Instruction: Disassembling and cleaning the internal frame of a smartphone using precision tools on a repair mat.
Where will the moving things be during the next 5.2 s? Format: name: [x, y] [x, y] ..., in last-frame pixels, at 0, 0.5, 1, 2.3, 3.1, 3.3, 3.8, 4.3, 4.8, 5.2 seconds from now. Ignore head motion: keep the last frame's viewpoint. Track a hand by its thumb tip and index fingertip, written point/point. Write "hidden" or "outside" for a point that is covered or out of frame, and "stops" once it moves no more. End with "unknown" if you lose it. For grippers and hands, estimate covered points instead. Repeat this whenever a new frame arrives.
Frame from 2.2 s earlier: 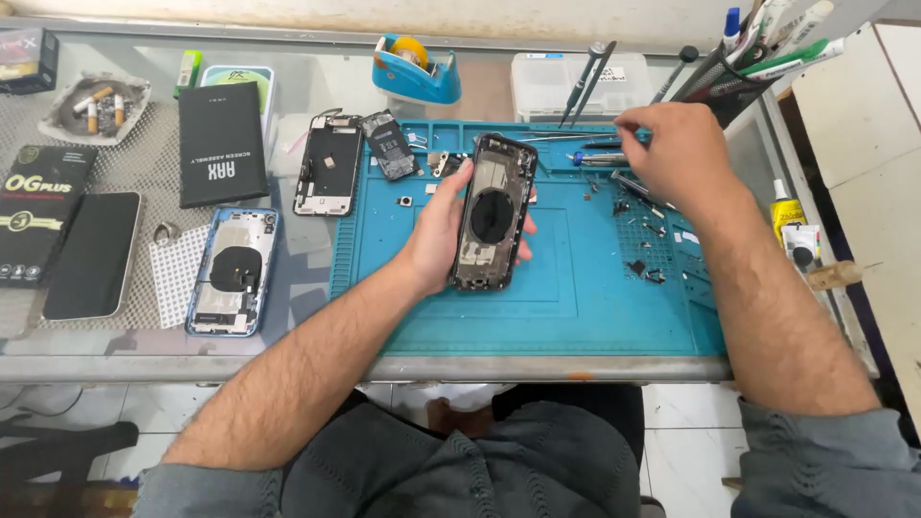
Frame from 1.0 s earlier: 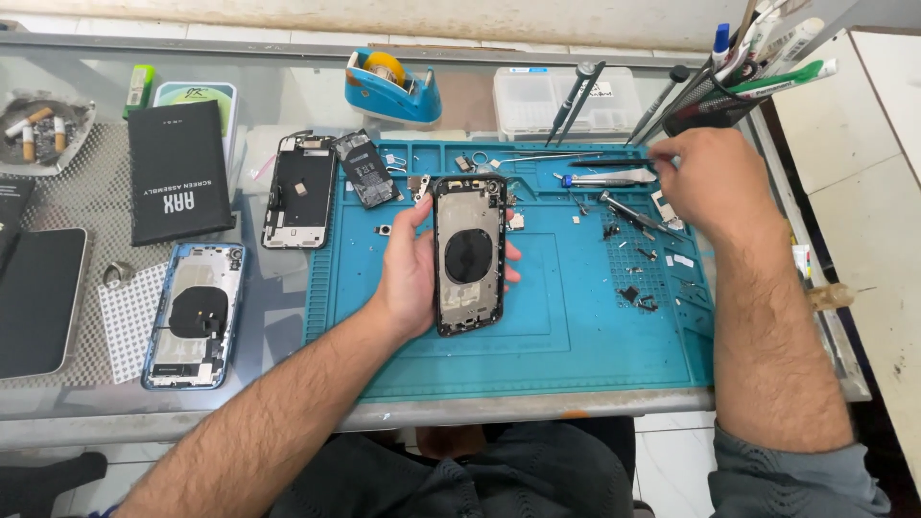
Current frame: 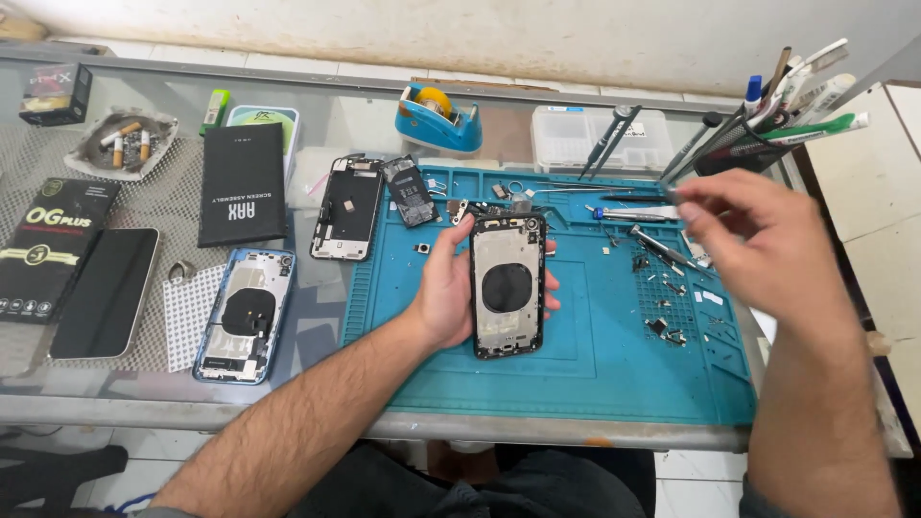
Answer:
slim silver metal pry tool: [676, 197] [547, 242] [636, 208] [645, 290] [611, 291] [818, 222] [757, 220] [687, 217] [616, 213] [579, 237]
left hand: [471, 217]/[555, 248] [464, 224]/[535, 235] [464, 216]/[541, 234] [467, 214]/[544, 236] [471, 213]/[546, 236] [470, 214]/[543, 241] [471, 213]/[544, 240] [471, 215]/[543, 242] [471, 213]/[549, 237] [469, 206]/[539, 236]
right hand: [683, 214]/[668, 196] [553, 255]/[545, 233] [635, 207]/[635, 212] [631, 320]/[658, 316] [607, 330]/[627, 319] [742, 272]/[777, 265] unknown

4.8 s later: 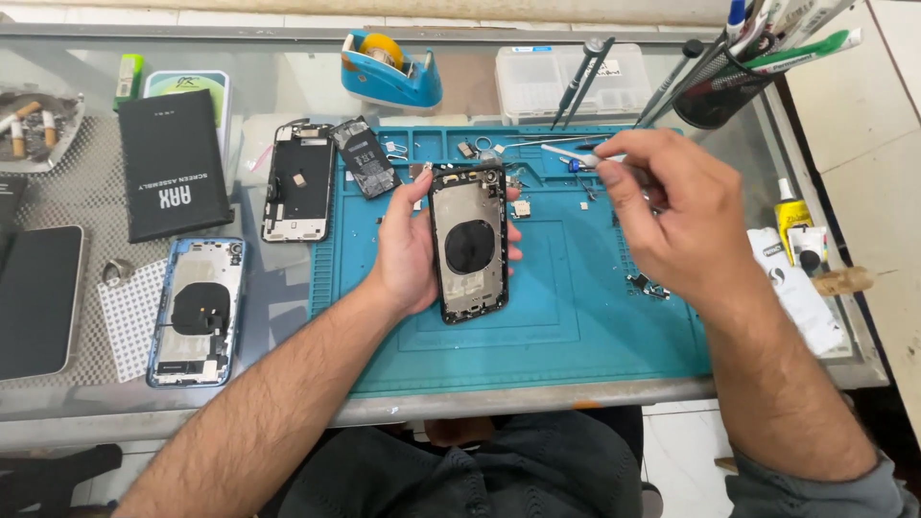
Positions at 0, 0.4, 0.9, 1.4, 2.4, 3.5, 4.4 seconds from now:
black phone housing with round charging coil: [469, 245] [466, 242] [470, 245] [474, 246] [468, 244] [478, 256] [483, 263]
slim silver metal pry tool: [590, 161] [551, 191] [572, 171] [611, 151] [596, 153] [522, 211] [515, 220]
left hand: [429, 174]/[519, 194] [426, 166]/[508, 194] [433, 169]/[512, 198] [437, 176]/[513, 202] [429, 175]/[517, 206] [430, 193]/[497, 195] [436, 192]/[493, 204]
right hand: [609, 164]/[602, 157] [552, 193]/[547, 181] [572, 176]/[574, 165] [612, 157]/[617, 150] [601, 164]/[607, 154] [524, 216]/[518, 202] [519, 223]/[510, 212]

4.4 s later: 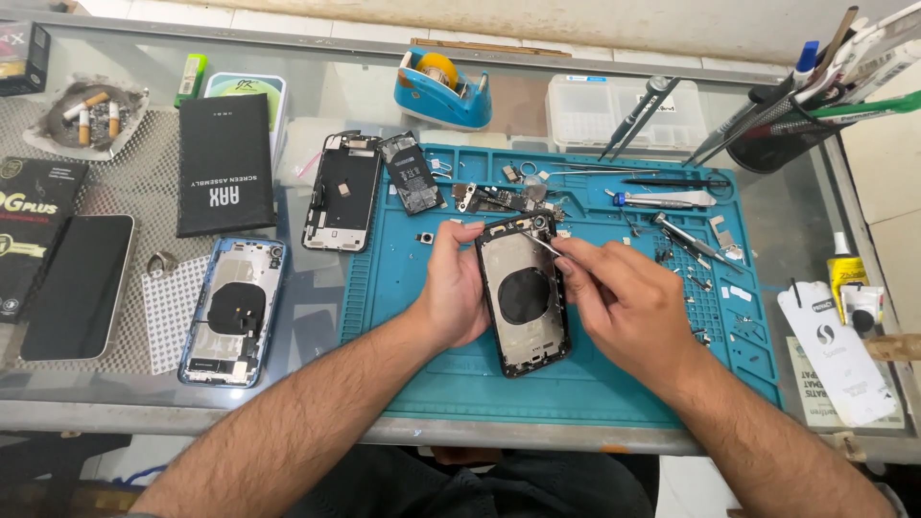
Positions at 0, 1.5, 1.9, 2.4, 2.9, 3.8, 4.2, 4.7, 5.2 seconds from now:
black phone housing with round charging coil: [522, 295] [523, 311] [521, 312] [525, 314] [529, 317] [524, 322] stops
left hand: [482, 218]/[538, 236] [494, 221]/[557, 251] [496, 219]/[565, 253] [493, 220]/[559, 252] [496, 216]/[564, 258] [493, 220]/[571, 249] [485, 228]/[576, 236] stops

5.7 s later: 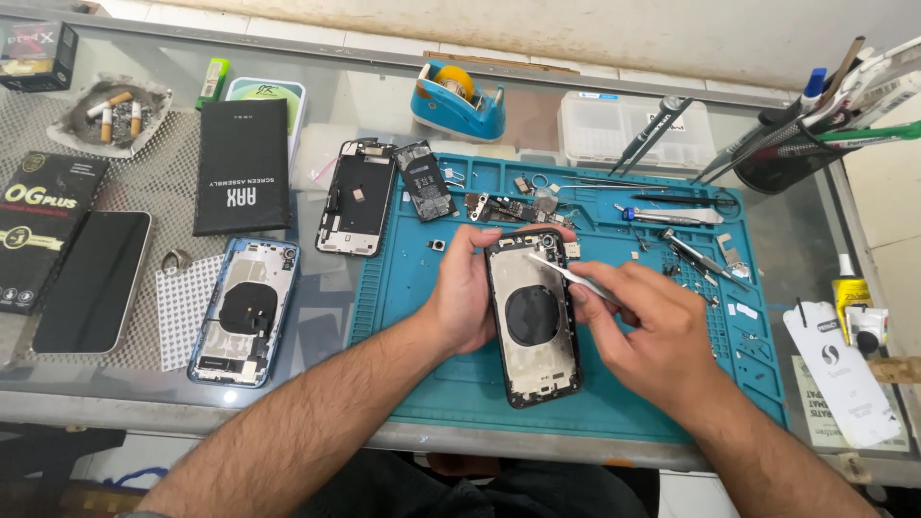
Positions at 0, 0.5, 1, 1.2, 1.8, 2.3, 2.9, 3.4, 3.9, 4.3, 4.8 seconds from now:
slim silver metal pry tool: [576, 278] [571, 278] [567, 282] [566, 282] [560, 285] [560, 287] [554, 287] [564, 285] [574, 277] stops
left hand: [497, 240]/[572, 231] [499, 223]/[562, 226] [512, 236]/[576, 235] [509, 237]/[576, 236] [513, 242]/[576, 243] [513, 243]/[576, 245] [510, 238]/[575, 245] [513, 237]/[574, 242] [503, 243]/[562, 248] [506, 233]/[568, 248] [516, 224]/[569, 257]
right hand: [579, 284]/[574, 269] [571, 283]/[565, 267] [569, 284]/[561, 271] [568, 285]/[560, 271] [558, 289]/[551, 272] [556, 290]/[549, 273] [557, 291]/[552, 276] [558, 290]/[555, 272] [580, 280]/[575, 266] stops

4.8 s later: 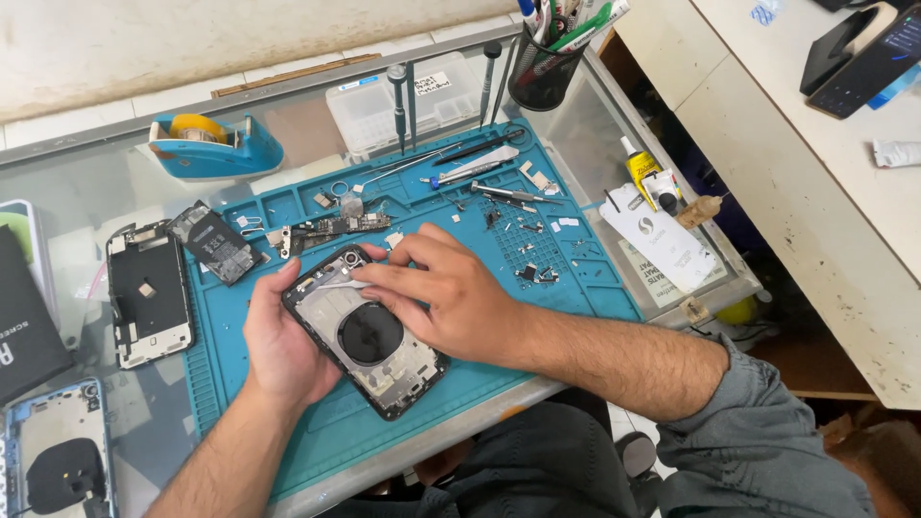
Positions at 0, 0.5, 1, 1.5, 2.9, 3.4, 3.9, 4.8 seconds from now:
left hand: [288, 255]/[362, 260] [293, 250]/[367, 258] [304, 243]/[371, 242] [319, 250]/[374, 238] [313, 254]/[375, 244] [319, 253]/[376, 245] [318, 254]/[373, 254] [328, 256]/[382, 253]

